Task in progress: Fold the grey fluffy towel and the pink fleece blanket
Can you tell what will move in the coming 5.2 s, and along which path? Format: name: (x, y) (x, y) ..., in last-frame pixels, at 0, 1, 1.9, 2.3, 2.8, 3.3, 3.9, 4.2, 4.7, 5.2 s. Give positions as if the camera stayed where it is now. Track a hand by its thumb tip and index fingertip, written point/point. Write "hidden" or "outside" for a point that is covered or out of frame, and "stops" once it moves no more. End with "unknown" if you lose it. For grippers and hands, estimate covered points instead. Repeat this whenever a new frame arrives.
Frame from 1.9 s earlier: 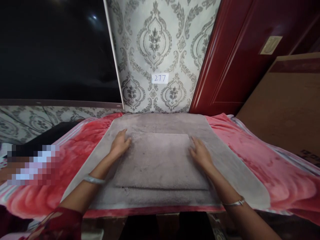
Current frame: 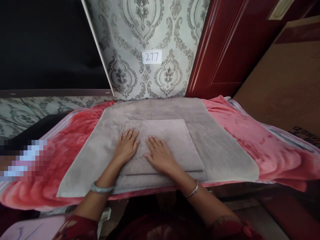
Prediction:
left hand: (137, 141)/(137, 132) (137, 142)/(137, 132) (123, 137)/(125, 131) (127, 139)/(128, 134) (124, 138)/(127, 134) (117, 150)/(119, 142) (117, 152)/(119, 143) (117, 153)/(119, 143) stops
right hand: (146, 153)/(147, 141) (155, 139)/(152, 126) (125, 136)/(124, 128) (138, 129)/(141, 123) (179, 128)/(181, 123) (122, 156)/(121, 142) (177, 159)/(179, 145) (184, 157)/(186, 142) (126, 190)/(120, 170) (181, 173)/(181, 155)

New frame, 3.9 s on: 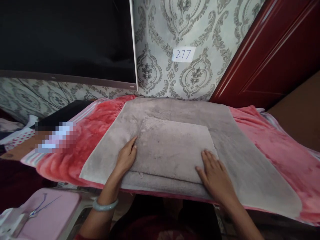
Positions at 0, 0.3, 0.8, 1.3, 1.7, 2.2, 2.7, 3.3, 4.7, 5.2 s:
left hand: (135, 146)/(137, 137) (135, 147)/(137, 137) (135, 149)/(138, 138) (135, 149)/(137, 137) (134, 147)/(136, 137) (134, 145)/(135, 136) (134, 142)/(133, 135) (148, 121)/(142, 116) (165, 134)/(162, 124) (162, 133)/(159, 123)
right hand: (196, 166)/(199, 151) (207, 166)/(210, 151) (141, 186)/(137, 164) (200, 182)/(202, 163) (171, 153)/(170, 138) (171, 131)/(172, 123) (204, 135)/(205, 129) (207, 136)/(210, 126) (203, 140)/(200, 132) (203, 140)/(199, 132)

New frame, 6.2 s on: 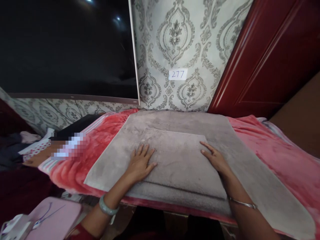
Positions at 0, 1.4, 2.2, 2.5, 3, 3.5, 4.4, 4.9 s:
small folded grey fluffy towel: (175, 159) (175, 159) (175, 159) (175, 159) (175, 159) (174, 150) (199, 160) (193, 168)
left hand: (154, 161)/(154, 149) (154, 143)/(153, 134) (150, 140)/(147, 132) (148, 138)/(145, 130) (149, 137)/(146, 140) unknown
right hand: (202, 150)/(200, 142) (205, 147)/(206, 139) (205, 164)/(206, 152) (207, 164)/(206, 151) (207, 160)/(208, 146) (213, 138)/(209, 126) (228, 188)/(204, 187) (224, 177)/(209, 171)

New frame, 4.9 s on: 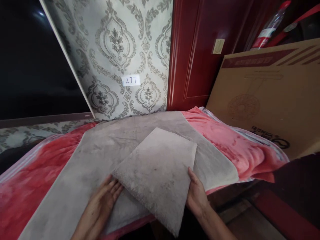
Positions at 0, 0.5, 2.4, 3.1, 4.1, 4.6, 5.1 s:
small folded grey fluffy towel: (160, 172) (160, 172) (180, 157) outside outside outside outside
right hand: (186, 168)/(176, 167) (185, 163)/(180, 162) (234, 159)/(226, 145) unknown

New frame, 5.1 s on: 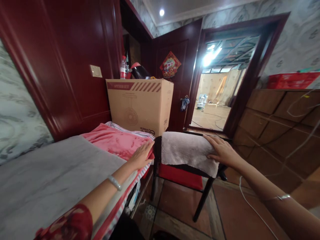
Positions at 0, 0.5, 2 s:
large grey fluffy towel: (58, 181) (58, 181) outside
left hand: (149, 160)/(153, 143) outside/(73, 217) unknown
right hand: (208, 153)/(202, 135) (161, 177)/(155, 159) outside/(45, 224)

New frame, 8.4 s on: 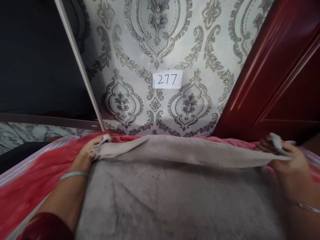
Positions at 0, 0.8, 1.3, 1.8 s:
large grey fluffy towel: (175, 203) (173, 197) stops
left hand: (108, 140)/(108, 140) (100, 134)/(97, 133) (101, 138)/(99, 137) (150, 154)/(155, 147)
right hand: (269, 139)/(266, 143) (262, 140)/(264, 142) (237, 144)/(241, 140) (196, 148)/(190, 139)

